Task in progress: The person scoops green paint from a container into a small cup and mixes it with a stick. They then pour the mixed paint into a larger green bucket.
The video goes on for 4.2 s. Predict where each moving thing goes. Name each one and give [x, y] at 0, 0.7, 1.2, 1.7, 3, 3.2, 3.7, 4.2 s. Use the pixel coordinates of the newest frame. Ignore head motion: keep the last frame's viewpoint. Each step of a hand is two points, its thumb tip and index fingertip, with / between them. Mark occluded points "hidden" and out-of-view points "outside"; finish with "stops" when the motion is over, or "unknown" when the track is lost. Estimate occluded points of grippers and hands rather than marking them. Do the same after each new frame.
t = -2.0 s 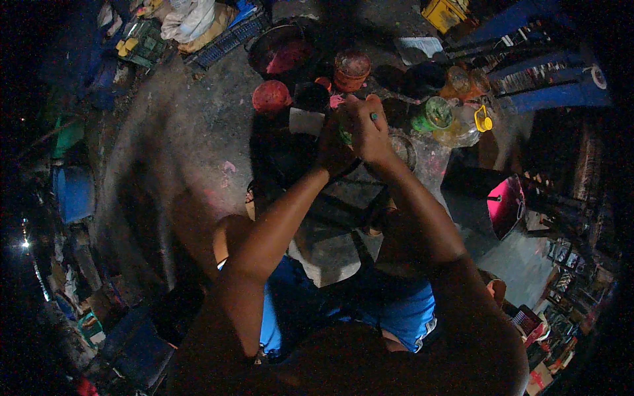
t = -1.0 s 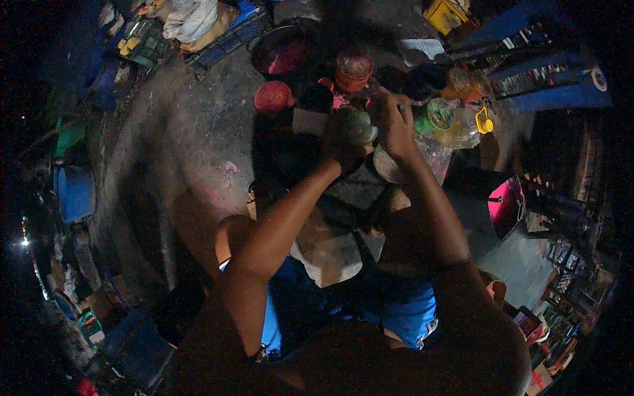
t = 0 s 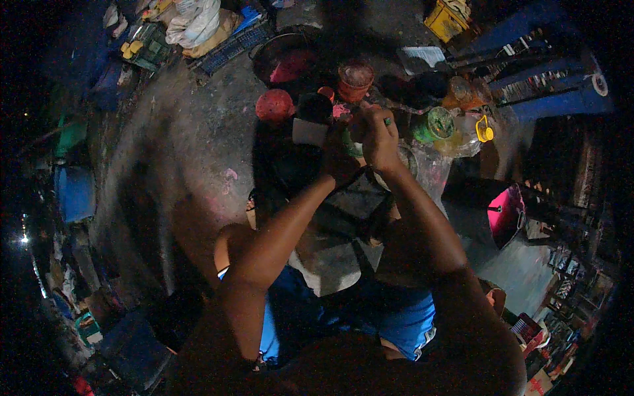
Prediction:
green-handled stirring stick: [385, 122] [392, 120] [396, 123] [403, 115] [405, 120] [394, 119] [393, 119] [384, 126]
right hand: [369, 110]/[362, 120] [368, 108]/[360, 115] [362, 121]/[364, 120] [369, 122]/[368, 103] [377, 116]/[369, 105] [371, 119]/[367, 99] [371, 113]/[367, 99] [365, 123]/[362, 104]

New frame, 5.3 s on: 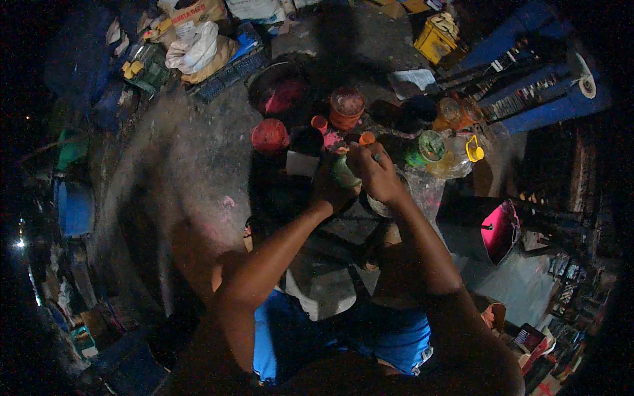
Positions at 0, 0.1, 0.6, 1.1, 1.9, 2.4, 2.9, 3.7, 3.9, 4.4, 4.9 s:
green-handled stirring stick: [376, 157] [382, 158] [376, 153] [394, 154] [375, 169] [389, 139] [359, 156] [371, 151] [390, 162] [382, 154] [385, 150]
right hand: [353, 158]/[352, 151] [351, 160]/[351, 148] [352, 144]/[351, 146] [374, 148]/[369, 151] [356, 151]/[347, 161] [366, 127]/[357, 136] [339, 153]/[337, 149] [348, 147]/[345, 135] [365, 161]/[363, 150] [357, 151]/[360, 150] [367, 154]/[368, 145]

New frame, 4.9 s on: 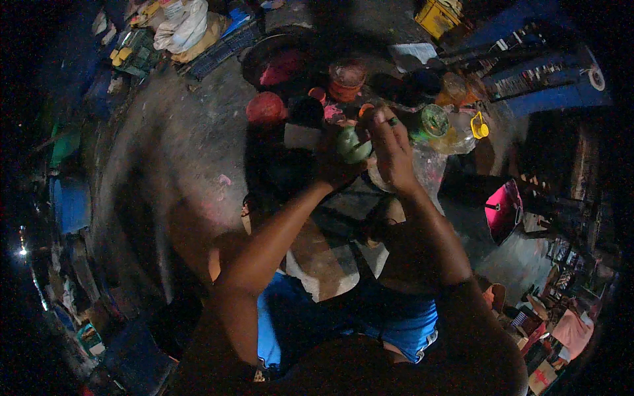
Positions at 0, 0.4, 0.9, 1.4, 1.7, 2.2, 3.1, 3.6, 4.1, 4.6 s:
right hand: [371, 126]/[371, 117] [371, 116]/[364, 119] [357, 108]/[354, 121] [363, 127]/[359, 112] [370, 111]/[366, 123] [355, 122]/[353, 131] [370, 112]/[365, 115] [361, 113]/[361, 116] [358, 117]/[354, 115] [365, 121]/[363, 114]

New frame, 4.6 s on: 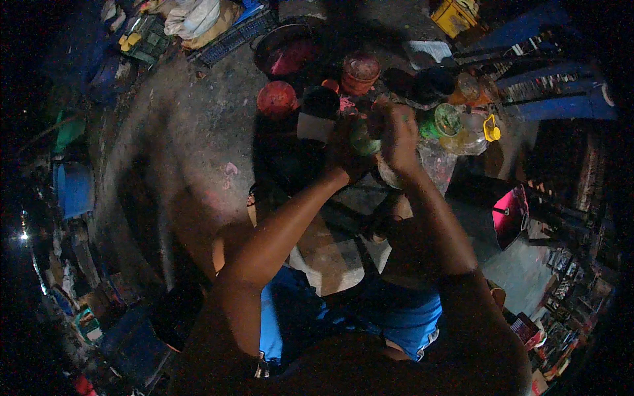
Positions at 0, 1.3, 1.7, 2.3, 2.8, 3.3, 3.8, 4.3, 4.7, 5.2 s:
small green paint cup: [365, 138] [325, 166] [301, 177] [299, 180] [298, 181] [283, 175] [301, 177] [347, 171] [365, 159] [365, 155]
green-handled stirring stick: [405, 118] [329, 198] [298, 214] [312, 206] [329, 196] [349, 193] [384, 200] [412, 185] [415, 151] [409, 138]
left hand: [375, 153]/[362, 121] [339, 179]/[327, 148] [314, 193]/[300, 163] [313, 196]/[298, 170] [313, 193]/[298, 170] [305, 189]/[285, 162] [320, 193]/[304, 162] [364, 187]/[356, 152] [381, 179]/[368, 138] [380, 165]/[369, 132]
right hand: [376, 114]/[374, 107] [337, 243]/[325, 233] [307, 274]/[304, 269] [340, 247]/[321, 235] [362, 196]/[363, 206] [396, 211]/[381, 221] [453, 212]/[426, 229] [386, 166]/[389, 175] [387, 150]/[380, 135] [381, 116]/[376, 135]

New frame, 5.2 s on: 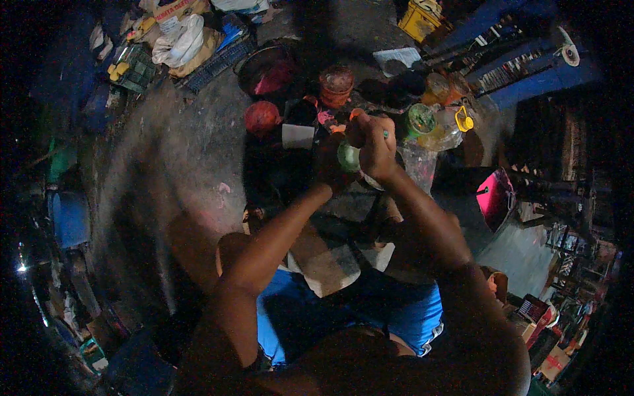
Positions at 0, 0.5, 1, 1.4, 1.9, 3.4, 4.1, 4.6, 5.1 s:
small green paint cup: [350, 155] [349, 169] [339, 168] [337, 171] [324, 173] [295, 179] [290, 173] [289, 171] [297, 175]
green-handled stirring stick: [385, 134] [374, 146] [368, 144] [357, 142] [352, 139] [317, 151] [334, 153] [324, 142] [318, 133]
left hand: [364, 163]/[351, 135] [367, 175]/[353, 139] [357, 172]/[341, 140] [348, 171]/[334, 147] [337, 182]/[319, 156] [316, 174]/[297, 152] [311, 182]/[292, 155] [302, 185]/[286, 155] [305, 187]/[292, 160]
right hand: [359, 118]/[357, 135] [352, 141]/[349, 138] [340, 143]/[339, 133] [335, 148]/[330, 133] [320, 155]/[313, 135] [288, 155]/[286, 158] [305, 157]/[301, 160] [297, 157]/[293, 146] [289, 139]/[291, 138]

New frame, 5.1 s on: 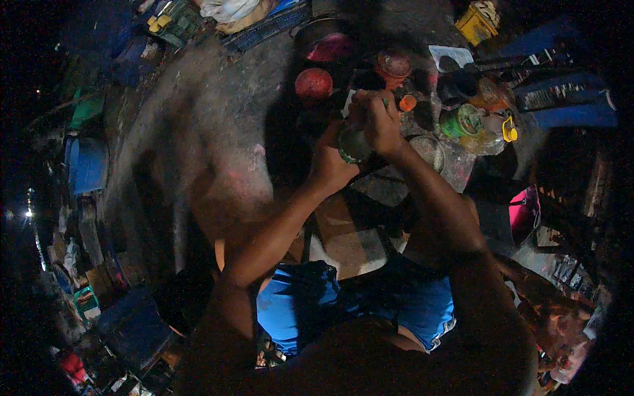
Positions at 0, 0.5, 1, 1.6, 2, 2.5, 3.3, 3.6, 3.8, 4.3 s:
small green paint cup: [355, 144] [356, 145] [360, 151] [364, 158] [364, 147] [364, 147] [362, 140] [358, 138] [357, 136] [350, 134]
green-handled stirring stick: [386, 105] [381, 97] [375, 112] [368, 129] [363, 140] [401, 100] [400, 108] [406, 108] [406, 113] [407, 126]
left hand: [360, 159]/[353, 127] [371, 158]/[357, 124] [378, 164]/[365, 125] [376, 172]/[368, 128] [368, 165]/[365, 127] [368, 170]/[365, 126] [367, 162]/[365, 126] [364, 156]/[362, 127] [362, 151]/[360, 123] [368, 149]/[351, 117]
right hand: [355, 105]/[357, 105] [353, 91]/[356, 109] [355, 88]/[355, 107] [354, 103]/[349, 119] [401, 73]/[395, 101] [364, 111]/[361, 85] [368, 106]/[369, 100] [375, 106]/[379, 97] [379, 100]/[376, 109] [385, 106]/[374, 115]

